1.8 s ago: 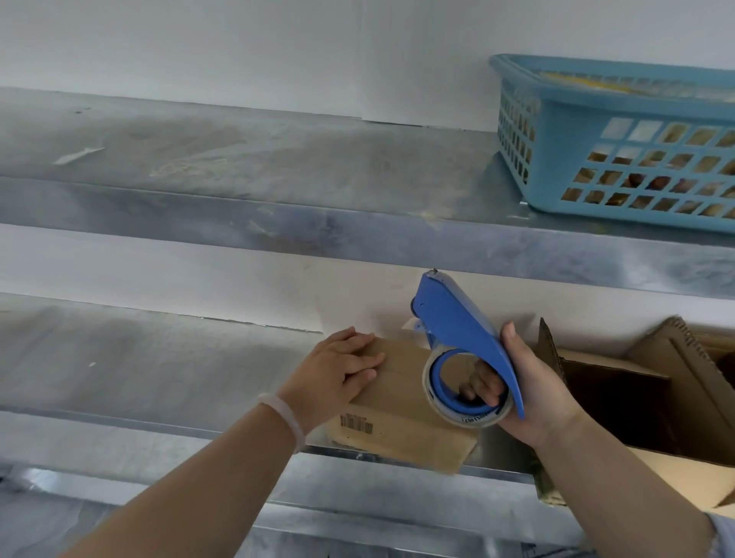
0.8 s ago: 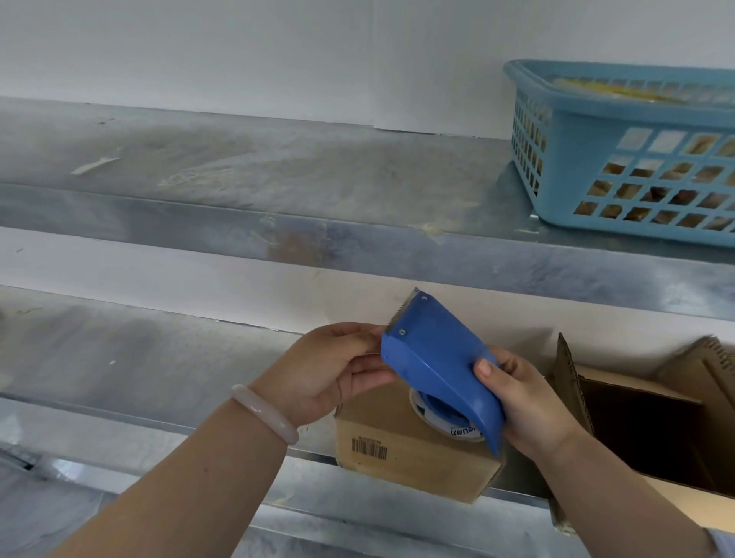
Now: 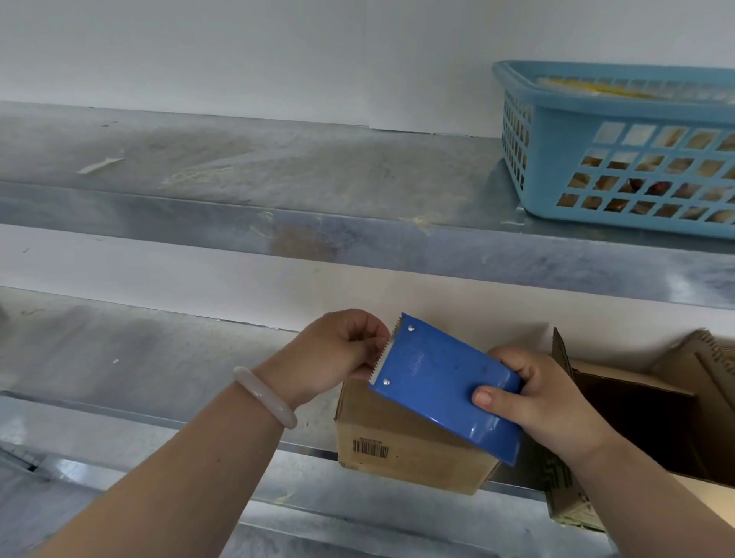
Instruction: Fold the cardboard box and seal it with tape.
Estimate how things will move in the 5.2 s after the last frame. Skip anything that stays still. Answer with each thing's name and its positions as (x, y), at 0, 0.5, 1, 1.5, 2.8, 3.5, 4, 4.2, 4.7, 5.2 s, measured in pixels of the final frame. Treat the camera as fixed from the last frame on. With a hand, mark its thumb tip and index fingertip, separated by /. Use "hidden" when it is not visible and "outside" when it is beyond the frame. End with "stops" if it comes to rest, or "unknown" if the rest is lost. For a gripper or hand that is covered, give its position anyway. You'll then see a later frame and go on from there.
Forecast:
blue tape dispenser: (448, 388) (466, 372) (460, 377) (469, 380) (460, 386) (448, 383) (446, 382) (446, 382) (449, 385) (493, 392)
left hand: (375, 342)/(388, 346) (390, 350)/(405, 325) (382, 349)/(403, 331) (367, 330)/(376, 317) (335, 360)/(343, 343) (331, 372)/(344, 362) (343, 383)/(349, 389) (331, 366)/(334, 359) (361, 359)/(354, 338) (361, 358)/(354, 337)
right hand: (475, 398)/(473, 389) (491, 383)/(480, 367) (478, 374)/(467, 374) (490, 382)/(481, 372) (447, 377)/(474, 376) (433, 372)/(456, 370) (435, 369)/(442, 348) (433, 370)/(418, 314) (445, 367)/(418, 347) (496, 381)/(463, 355)

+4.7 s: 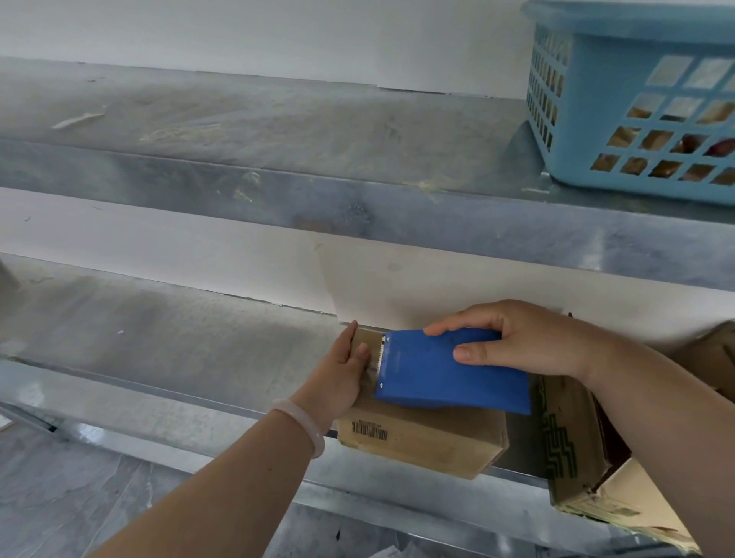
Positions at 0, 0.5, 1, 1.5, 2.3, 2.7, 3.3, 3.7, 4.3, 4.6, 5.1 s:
small brown cardboard box: (420, 414) (414, 405) (365, 399) (364, 390) (359, 393) (362, 389) (329, 370) (306, 364) stops
blue tape dispenser: (454, 370) (500, 380) (436, 366) (480, 377) (473, 393) (523, 406) (457, 403) (454, 409) (447, 413) (422, 410) (426, 419)
left hand: (363, 339)/(357, 318) (363, 339)/(357, 317) (345, 325)/(341, 293) (351, 330)/(345, 297) (386, 341)/(386, 307) (385, 342)/(385, 307) (350, 323)/(359, 295) (381, 341)/(366, 299) stops
right hand: (450, 352)/(423, 330) (504, 369)/(470, 339) (428, 348)/(409, 326) (487, 368)/(455, 336) (470, 372)/(451, 350) (529, 389)/(500, 357) (448, 387)/(436, 358) (450, 396)/(439, 367) (430, 392)/(423, 361) (406, 383)/(406, 353) (406, 389)/(404, 372)

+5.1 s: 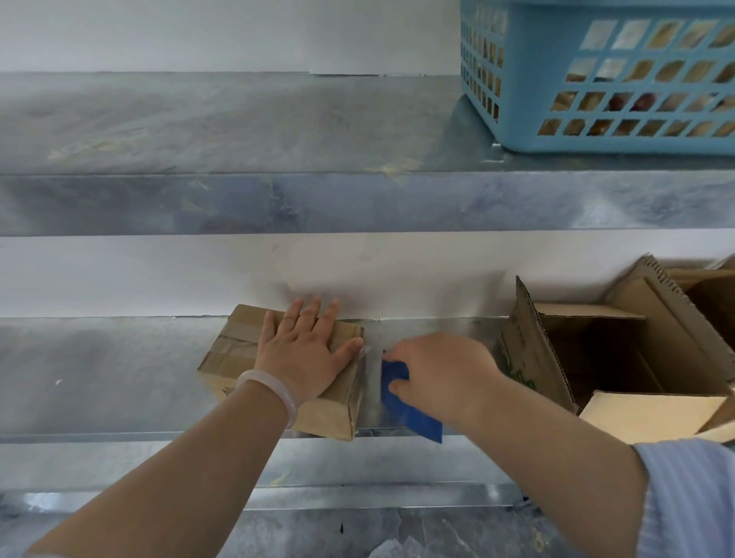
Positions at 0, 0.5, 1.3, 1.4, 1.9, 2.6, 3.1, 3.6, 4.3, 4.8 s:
small brown cardboard box: (287, 372) (284, 372) (263, 376) (261, 375) (265, 374) (267, 376) (260, 373) (265, 375) stops
blue tape dispenser: (413, 397) (450, 353) (420, 359) stops
left hand: (359, 333)/(335, 293) (355, 327)/(327, 292) (311, 325)/(303, 297) (309, 324)/(304, 295) (272, 361)/(277, 334) (253, 379)/(259, 344) (225, 382)/(217, 317) (232, 386)/(252, 352) (227, 376)/(192, 322) (198, 382)/(177, 322)
right hand: (390, 373)/(385, 357) (438, 371)/(417, 326) (420, 431)/(426, 399) (422, 435)/(417, 401) (319, 331)/(337, 312) (268, 379)/(291, 349) (274, 377)/(300, 325) (269, 390)/(287, 352) (268, 392)/(325, 328) (291, 359)/(320, 314)

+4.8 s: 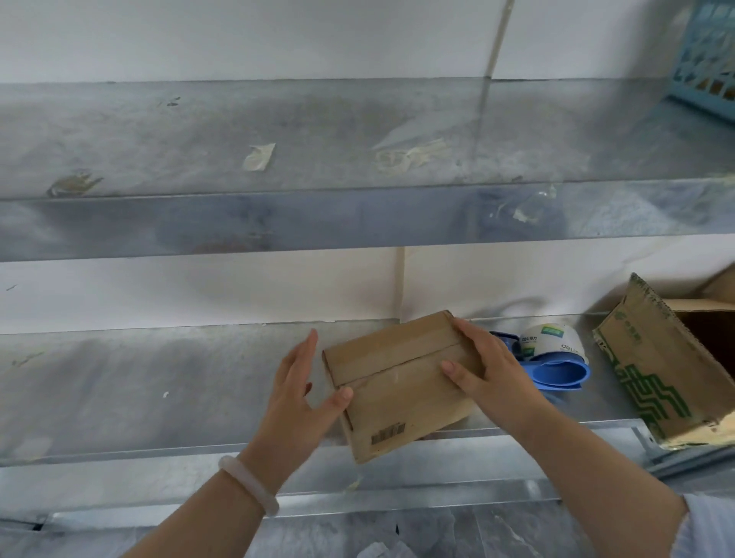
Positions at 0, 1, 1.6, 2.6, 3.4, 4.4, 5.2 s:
small brown cardboard box: (402, 383) (419, 363) (427, 367) stops
blue tape dispenser: (544, 359) (538, 358) (570, 393) (637, 397) (684, 375) (654, 419) (597, 419)
left hand: (351, 388)/(318, 329) (414, 413)/(382, 350) (571, 414)/(562, 388) (603, 415)/(617, 406) (543, 372)/(549, 365) (407, 363)/(417, 371) (364, 398)/(373, 404)
right hand: (441, 362)/(454, 316) (568, 377)/(571, 316) (556, 422)/(588, 394) (640, 387)/(588, 391) (721, 376)/(658, 314) (652, 431)/(607, 361) (589, 424)/(552, 373)

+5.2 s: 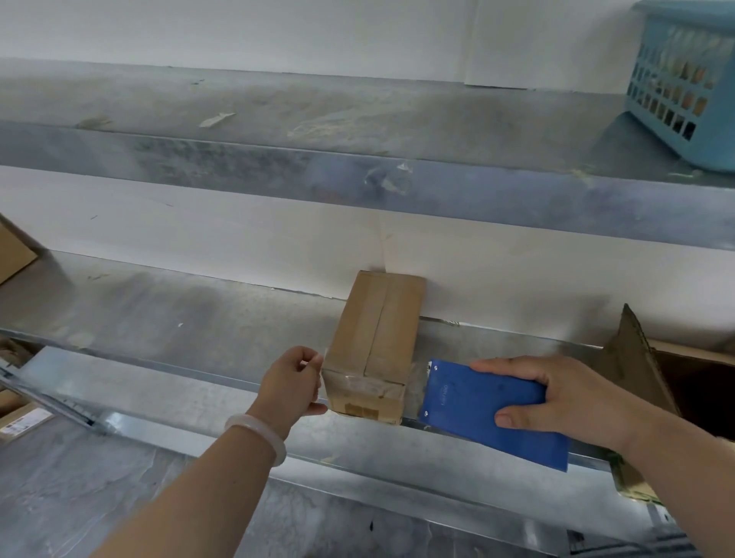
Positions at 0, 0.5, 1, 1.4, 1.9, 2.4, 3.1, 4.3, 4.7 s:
blue tape dispenser: (494, 412) (475, 408) (510, 423) (501, 421) (459, 413) (455, 408) (480, 450) (506, 374) (506, 377)
left hand: (317, 358)/(323, 365) (309, 316)/(305, 298) (406, 353)/(413, 326) (407, 357)/(415, 321) (409, 356)/(412, 325) (408, 352)/(407, 329) (408, 353)/(413, 324) (412, 355)/(417, 321) (404, 345)/(407, 307)
right hand: (492, 419)/(472, 365) (475, 415)/(456, 360) (516, 433)/(491, 375) (489, 421)/(472, 363) (437, 399)/(434, 351) (430, 392)/(424, 359) (462, 425)/(454, 388) (497, 417)/(495, 378) (406, 365)/(418, 341)

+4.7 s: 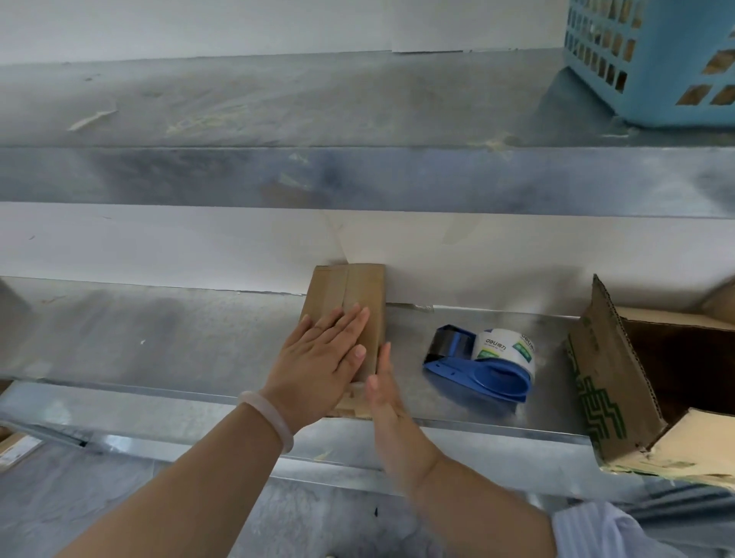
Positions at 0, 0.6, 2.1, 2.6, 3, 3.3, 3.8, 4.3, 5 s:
small brown cardboard box: (342, 339) (340, 334) (338, 336) (342, 337) (325, 361) (318, 384) (308, 355) (342, 352) (349, 345)
blue tape dispenser: (481, 364) (481, 364) (481, 364) (481, 364) (481, 364) (481, 364) (481, 364) (481, 364) (472, 394)
left hand: (361, 345)/(366, 302) (328, 378)/(339, 355) (305, 348)/(297, 318) (294, 351)/(295, 324) (263, 363)/(258, 322) (274, 349)/(269, 300) (275, 362)/(258, 326) (331, 398)/(303, 329) (464, 414)/(475, 398)
right hand: (362, 368)/(381, 337) (355, 375)/(355, 339) (359, 354)/(377, 328) (373, 358)/(381, 332) (388, 359)/(370, 343) (377, 329)/(353, 335) (331, 372)/(358, 314) (514, 400)/(536, 326) (457, 432)/(507, 410)

